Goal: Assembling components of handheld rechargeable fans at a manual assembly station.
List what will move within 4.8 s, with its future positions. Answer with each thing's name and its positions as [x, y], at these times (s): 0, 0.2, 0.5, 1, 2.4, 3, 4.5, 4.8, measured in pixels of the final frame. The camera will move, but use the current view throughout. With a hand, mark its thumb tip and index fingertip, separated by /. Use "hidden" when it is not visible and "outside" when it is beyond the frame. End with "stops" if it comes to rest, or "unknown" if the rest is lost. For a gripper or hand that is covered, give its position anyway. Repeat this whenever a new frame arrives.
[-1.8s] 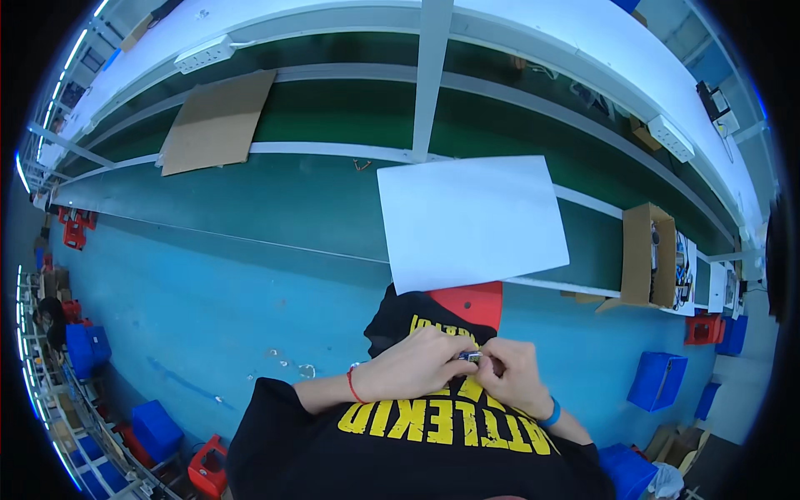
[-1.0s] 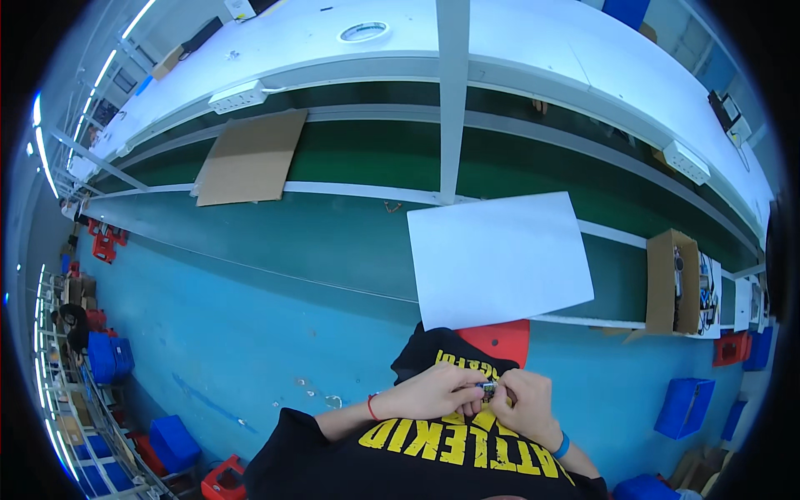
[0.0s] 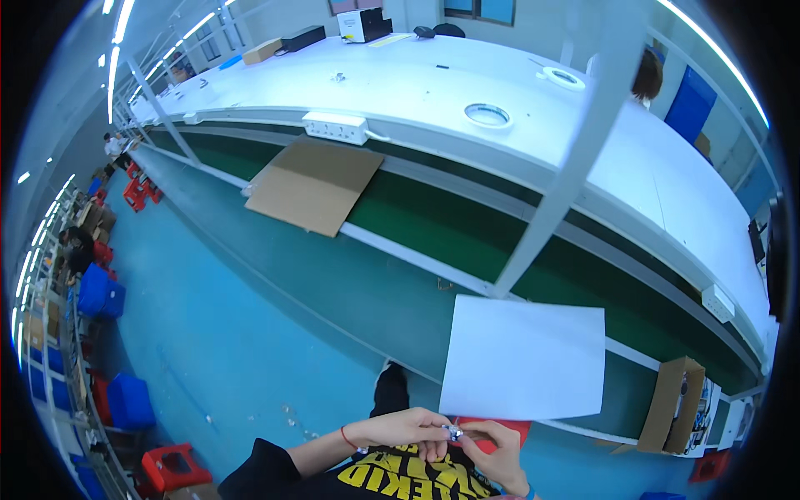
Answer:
small blue circuit board with display: [454, 432] [433, 370] [362, 224] [373, 90] [409, 99] stops
yellow utility knife: [538, 64] [538, 64] [538, 64] [538, 64] [417, 91] [415, 108] hidden hidden
left hand: [450, 432]/[452, 444] [426, 370]/[435, 378] [355, 226]/[369, 223] [369, 92]/[382, 88] [403, 94]/[410, 103] stops
right hand: [460, 438]/[463, 426] [436, 374]/[440, 364] [368, 239]/[369, 226] [476, 76]/[479, 76] [430, 92]/[422, 87] [424, 111]/[422, 105] [429, 111]/[423, 104] [429, 102]/[433, 103]

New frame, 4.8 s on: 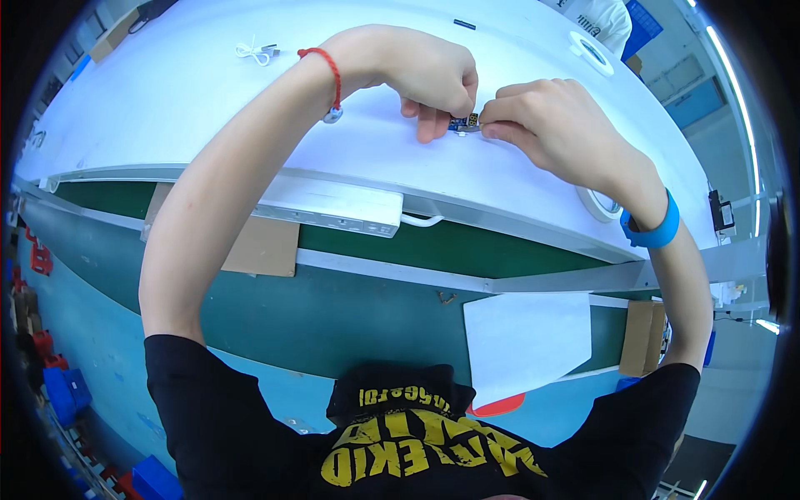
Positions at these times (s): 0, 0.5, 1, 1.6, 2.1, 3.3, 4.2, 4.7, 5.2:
small blue circuit board with display: [464, 122] [466, 114] [470, 76] [538, 85] [702, 290] hidden hidden hidden hidden
yellow utility knife: hidden hidden [497, 85] [504, 77] [512, 69] [512, 69] hidden hidden hidden
left hand: [457, 112]/[446, 122] [461, 104]/[447, 105] [472, 71]/[462, 76] [528, 65]/[528, 89] [578, 175]/[567, 180] [438, 272]/[434, 258] [488, 462]/[488, 459] outside outside
right hand: [497, 128]/[498, 126] [492, 119]/[492, 115] [524, 94]/[518, 86] [541, 100]/[529, 63] [713, 303]/[718, 267] [441, 472]/[438, 471] outside/[455, 496] outside outside

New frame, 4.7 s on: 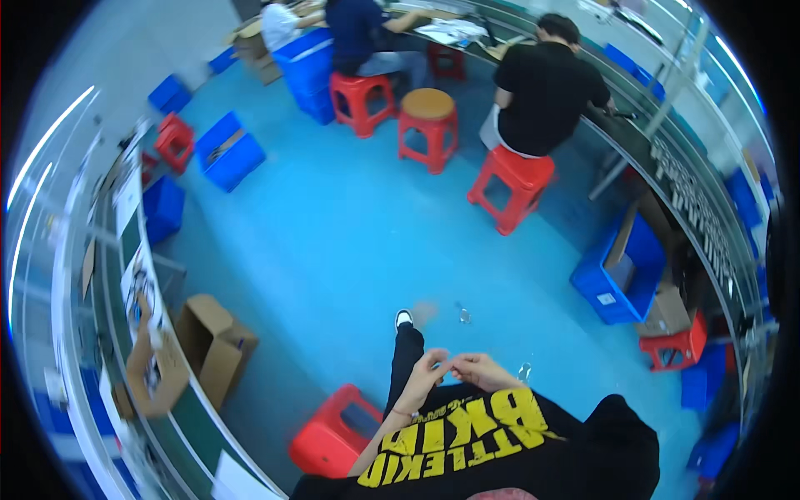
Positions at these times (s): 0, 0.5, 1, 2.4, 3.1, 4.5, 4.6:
left hand: [448, 363]/[449, 357] [452, 170]/[454, 178] [436, 72]/[436, 77] [471, 53]/[471, 55] stops
right hand: [456, 361]/[450, 365] [454, 169]/[450, 176] [469, 74]/[467, 77] [477, 55]/[476, 58] stops

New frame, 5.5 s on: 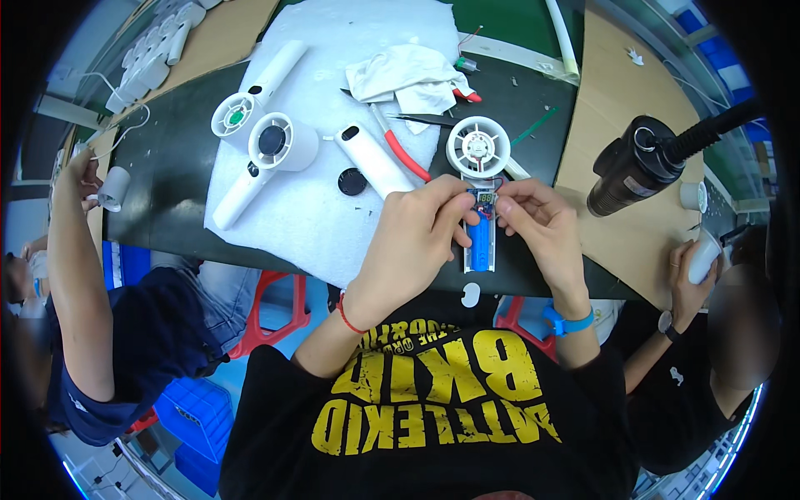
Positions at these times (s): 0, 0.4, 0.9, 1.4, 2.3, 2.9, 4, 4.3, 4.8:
open white fan body with blue battery: [479, 191] [480, 192] [478, 190] [477, 188] [478, 184] [477, 191] [309, 250] [305, 248] [317, 239]
left hand: [469, 199]/[472, 197] [468, 195]/[459, 196] [469, 194]/[458, 201] [469, 193]/[458, 203] [469, 195]/[455, 203] [471, 197]/[467, 209] [324, 260]/[340, 258] [327, 255]/[344, 255] [319, 256]/[339, 251]
right hand: [504, 201]/[496, 194] [500, 193]/[495, 187] [498, 196]/[497, 190] [499, 196]/[498, 193] [497, 196]/[498, 193] [499, 197]/[497, 192] [396, 269]/[386, 248] [502, 263]/[526, 235] [689, 192]/[607, 87]

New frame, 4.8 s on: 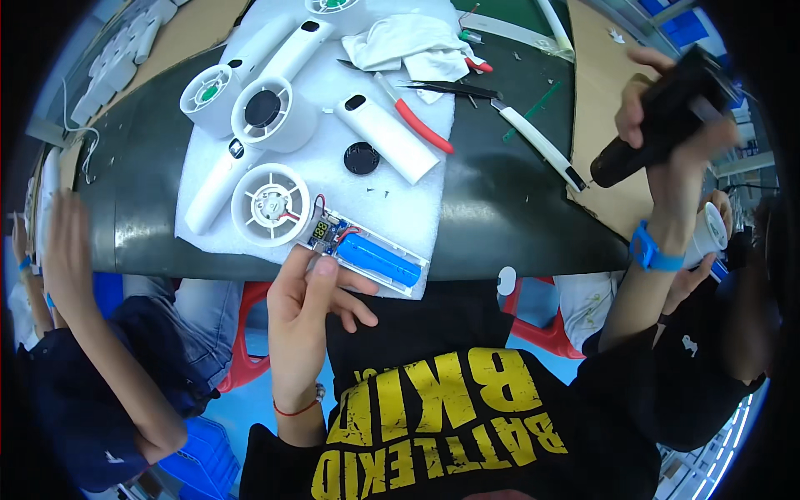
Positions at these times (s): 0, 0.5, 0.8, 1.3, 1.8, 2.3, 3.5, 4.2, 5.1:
black electric screwdriver: [660, 119] [660, 167] [655, 161] [657, 233] [616, 276] [601, 263] [360, 195] [367, 191] [327, 218]
left hand: [323, 257]/[345, 251] [366, 289]/[339, 251] [382, 311]/[379, 297] [495, 284]/[502, 251] [477, 287]/[471, 274] [462, 297]/[444, 245] [356, 252]/[340, 231] stops
right hand: [722, 140]/[621, 56] [740, 181]/[677, 84] [725, 183]/[659, 87] unknown

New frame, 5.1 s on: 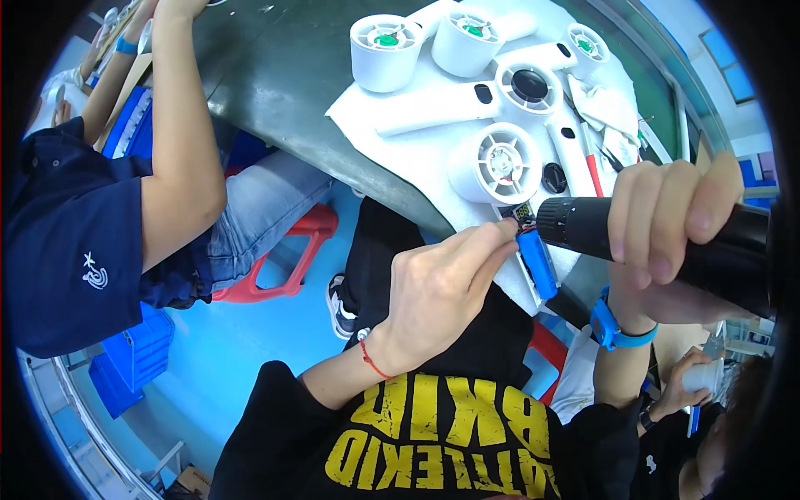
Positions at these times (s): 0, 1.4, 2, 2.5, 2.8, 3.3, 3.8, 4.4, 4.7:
open white fan body with blue battery: [521, 215] [538, 231] [538, 239] [536, 218] [525, 221] [542, 217] [521, 221] [511, 223] [503, 218]
black electric screwdriver: [650, 234] [713, 274] stops
left hand: [505, 248]/[508, 228] [506, 239]/[530, 194] [518, 188]/[535, 177] [498, 220]/[506, 213] [484, 233]/[500, 211] [486, 212]/[491, 199] [477, 216]/[492, 201] [443, 219]/[484, 203] [449, 206]/[481, 197]
right hand: [746, 349]/[704, 230] [552, 300]/[586, 243] [512, 261]/[543, 224] [511, 258]/[542, 237] [509, 266]/[538, 248] [487, 365]/[519, 316] [513, 229]/[523, 207] [509, 225]/[516, 208] [548, 232]/[552, 202]

